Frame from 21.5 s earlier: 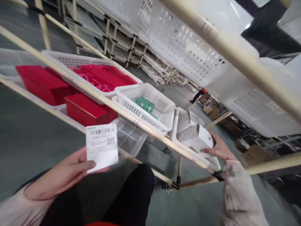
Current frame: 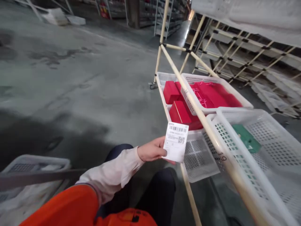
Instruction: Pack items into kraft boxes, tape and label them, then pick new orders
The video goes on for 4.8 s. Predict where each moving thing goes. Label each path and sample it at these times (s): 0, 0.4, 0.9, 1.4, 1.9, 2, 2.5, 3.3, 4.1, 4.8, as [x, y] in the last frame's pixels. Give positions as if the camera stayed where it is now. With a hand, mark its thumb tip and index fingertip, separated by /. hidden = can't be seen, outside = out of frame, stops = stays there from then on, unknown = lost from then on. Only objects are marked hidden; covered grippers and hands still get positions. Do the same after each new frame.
white shipping label: [175, 142] [177, 153] [190, 152] [204, 142] [195, 137] [195, 136] [193, 134] [198, 133] stops
small green box: hidden hidden hidden [271, 156] [254, 152] [253, 151] [257, 157] [256, 154] stops
left hand: [169, 159]/[180, 142] [173, 173]/[182, 154] [187, 173]/[194, 155] [205, 157]/[207, 142] [197, 148]/[201, 136] [196, 148]/[200, 137] [192, 146]/[194, 135] [197, 148]/[204, 135] [194, 148]/[204, 133] [190, 147]/[201, 133]

